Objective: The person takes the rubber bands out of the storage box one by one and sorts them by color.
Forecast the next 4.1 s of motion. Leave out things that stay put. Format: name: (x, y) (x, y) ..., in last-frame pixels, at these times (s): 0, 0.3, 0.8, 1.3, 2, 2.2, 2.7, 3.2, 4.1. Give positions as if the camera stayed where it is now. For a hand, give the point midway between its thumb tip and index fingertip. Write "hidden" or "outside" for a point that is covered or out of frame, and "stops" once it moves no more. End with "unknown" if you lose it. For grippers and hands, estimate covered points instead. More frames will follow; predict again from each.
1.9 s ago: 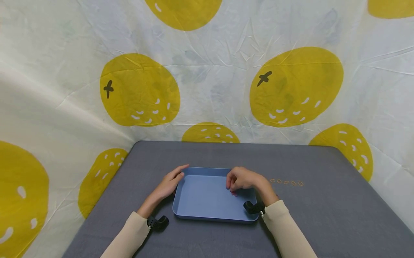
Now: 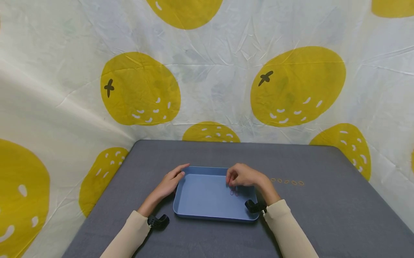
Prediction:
red rubber band: (230, 186) (230, 182) (235, 179) (248, 180) (273, 179) (278, 182) (284, 191) (286, 194) (286, 194)
right hand: (235, 185) (236, 181) (239, 179) (253, 179) (278, 180) (284, 183) (291, 191) (292, 195) (290, 188)

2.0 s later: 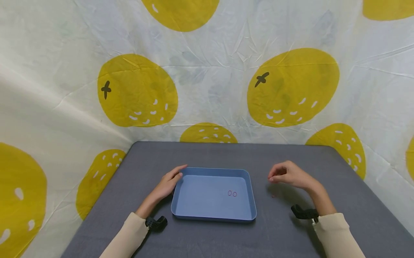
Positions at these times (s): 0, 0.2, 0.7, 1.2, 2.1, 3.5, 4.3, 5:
red rubber band: (269, 181) (275, 183) (281, 192) (283, 195) stops
right hand: (275, 181) (281, 184) (288, 192) (288, 196) (287, 190) (257, 178) (231, 180) (232, 189)

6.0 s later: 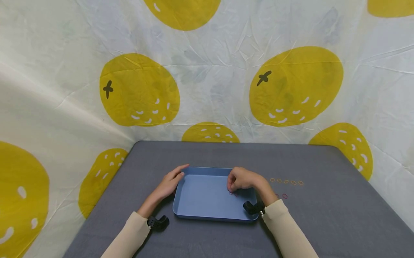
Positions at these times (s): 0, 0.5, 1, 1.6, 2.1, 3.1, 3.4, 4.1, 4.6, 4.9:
red rubber band: (232, 192) (231, 192) (231, 192) (231, 191) (230, 188) (235, 181) (242, 180) (267, 180) (281, 182) (287, 187)
right hand: (235, 191) (235, 192) (235, 192) (236, 191) (236, 188) (241, 183) (248, 182) (274, 182) (289, 185) (295, 188)

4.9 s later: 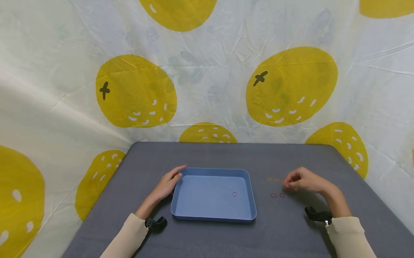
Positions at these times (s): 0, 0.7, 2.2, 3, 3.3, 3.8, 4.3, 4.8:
red rubber band: (283, 187) (290, 193) stops
right hand: (291, 188) (297, 194) (298, 193) (294, 189) (293, 186) (286, 185) (272, 181) (253, 180)

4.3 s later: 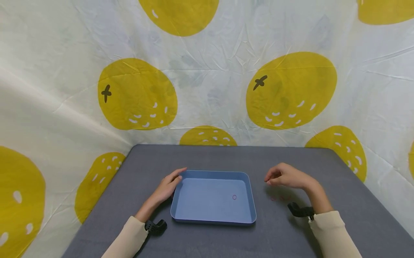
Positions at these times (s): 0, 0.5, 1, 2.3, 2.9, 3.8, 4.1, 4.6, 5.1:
right hand: (272, 184) (253, 183) (238, 182) (236, 192) (238, 195) (238, 194) (239, 195) (240, 195) (238, 192)

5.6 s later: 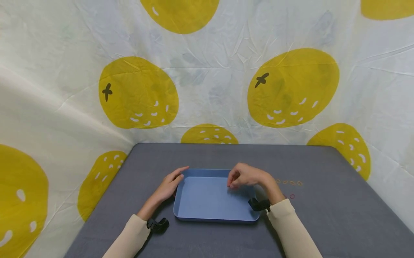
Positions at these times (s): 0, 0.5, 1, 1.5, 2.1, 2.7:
red rubber band: (230, 188) (234, 183) (252, 179) (278, 181) (296, 188) (302, 195)
right hand: (235, 188) (239, 184) (258, 181) (284, 183) (304, 188) (309, 196)

